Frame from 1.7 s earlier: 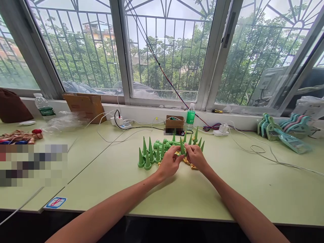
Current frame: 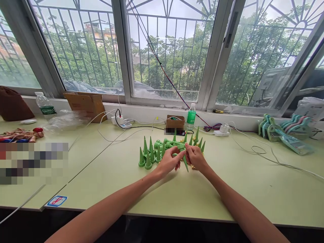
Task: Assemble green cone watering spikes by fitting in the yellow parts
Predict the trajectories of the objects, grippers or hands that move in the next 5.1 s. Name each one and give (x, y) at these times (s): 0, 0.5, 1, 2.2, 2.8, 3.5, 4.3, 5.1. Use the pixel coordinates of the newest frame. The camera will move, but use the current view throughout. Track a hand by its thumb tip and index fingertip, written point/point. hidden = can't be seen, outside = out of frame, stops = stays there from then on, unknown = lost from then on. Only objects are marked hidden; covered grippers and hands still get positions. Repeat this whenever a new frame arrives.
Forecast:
green cone watering spike: (184, 157) (181, 149) (181, 146) (181, 146) (182, 147) (183, 151) (183, 150) (178, 153)
left hand: (185, 150)/(180, 156) (187, 153)/(182, 154) (178, 144)/(179, 156) (185, 152)/(181, 155) (184, 152)/(183, 148) (182, 146)/(182, 157) (186, 155)/(185, 152) (180, 146)/(180, 153)
right hand: (185, 144)/(190, 160) (185, 143)/(190, 159) (187, 143)/(187, 154) (184, 144)/(190, 159) (185, 143)/(189, 156) (185, 143)/(187, 154) (185, 144)/(191, 161) (180, 148)/(184, 158)

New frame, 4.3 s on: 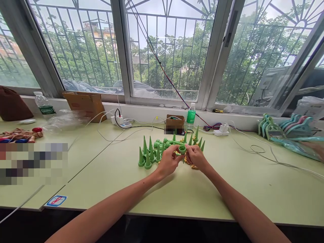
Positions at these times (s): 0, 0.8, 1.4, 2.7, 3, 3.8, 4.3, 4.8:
left hand: (186, 155)/(185, 152) (180, 146)/(180, 153) (181, 146)/(180, 151) (180, 144)/(182, 155) (182, 147)/(181, 156) (185, 153)/(183, 151) (179, 144)/(181, 155) (182, 146)/(180, 154)
right hand: (184, 144)/(191, 160) (180, 147)/(184, 157) (183, 145)/(186, 155) stops

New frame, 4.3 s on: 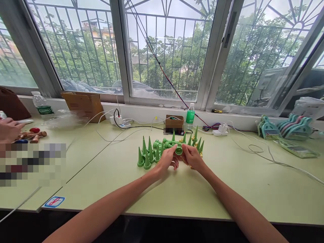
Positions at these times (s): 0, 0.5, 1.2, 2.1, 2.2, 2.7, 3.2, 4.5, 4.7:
left hand: (178, 144)/(180, 155) (181, 146)/(180, 154) (183, 153)/(184, 150) (180, 147)/(181, 152) stops
right hand: (183, 145)/(185, 156) (183, 145)/(186, 156) (183, 143)/(189, 160) (181, 146)/(185, 157) (180, 147)/(185, 157) (180, 150)/(186, 158) (180, 151)/(187, 158) (175, 153)/(184, 159) (174, 153)/(186, 159)

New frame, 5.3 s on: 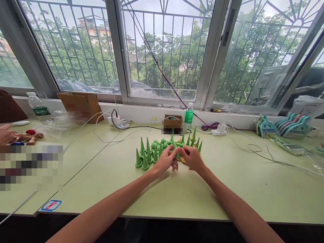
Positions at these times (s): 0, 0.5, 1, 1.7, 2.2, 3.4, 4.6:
green cone watering spike: (177, 152) (174, 153) (174, 156) (173, 153) (176, 153) (176, 150) (171, 149)
left hand: (180, 149)/(178, 152) (179, 156)/(178, 156) (180, 153)/(179, 156) (180, 150)/(179, 150) (181, 152)/(180, 153) (180, 151)/(181, 149) (178, 149)/(174, 143)
right hand: (178, 148)/(187, 157) (184, 145)/(187, 153) (182, 153)/(184, 156) (183, 153)/(185, 158) (184, 144)/(187, 148) (179, 149)/(181, 146) (184, 143)/(185, 148)

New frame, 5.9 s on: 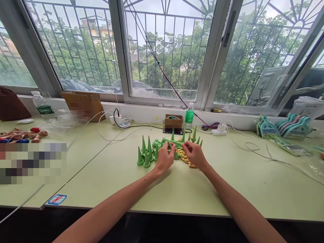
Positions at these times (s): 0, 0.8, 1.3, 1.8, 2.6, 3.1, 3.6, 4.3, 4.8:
small yellow plastic part: (182, 146) (178, 149) stops
right hand: (182, 145)/(183, 150) (180, 148)/(179, 152) (179, 149)/(178, 152) (178, 149)/(183, 156) (178, 149)/(182, 156) (178, 150)/(180, 154) (178, 150)/(179, 153) (179, 149)/(187, 157) (178, 151)/(178, 153)

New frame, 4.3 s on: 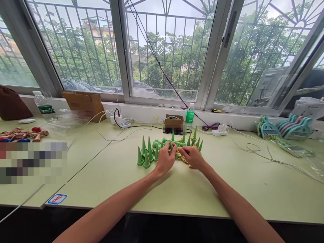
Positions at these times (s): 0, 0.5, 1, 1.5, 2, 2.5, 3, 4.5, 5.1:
green cone watering spike: (171, 146) (171, 147) (170, 147) (171, 147) (171, 146) (170, 146) (173, 150) (174, 152) (175, 154)
left hand: (177, 146)/(177, 149) (177, 146)/(176, 148) (176, 145)/(176, 148) (176, 146)/(176, 148) (177, 146)/(176, 149) (176, 146)/(176, 148) (179, 151)/(179, 150) (178, 154)/(178, 156) (179, 153)/(179, 157)
right hand: (179, 149)/(187, 158) (178, 151)/(178, 153) (178, 151)/(179, 153) (179, 149)/(183, 157) (179, 150)/(183, 157) (179, 151)/(178, 153) (181, 149)/(181, 154) (181, 149)/(187, 157) (181, 149)/(187, 156)

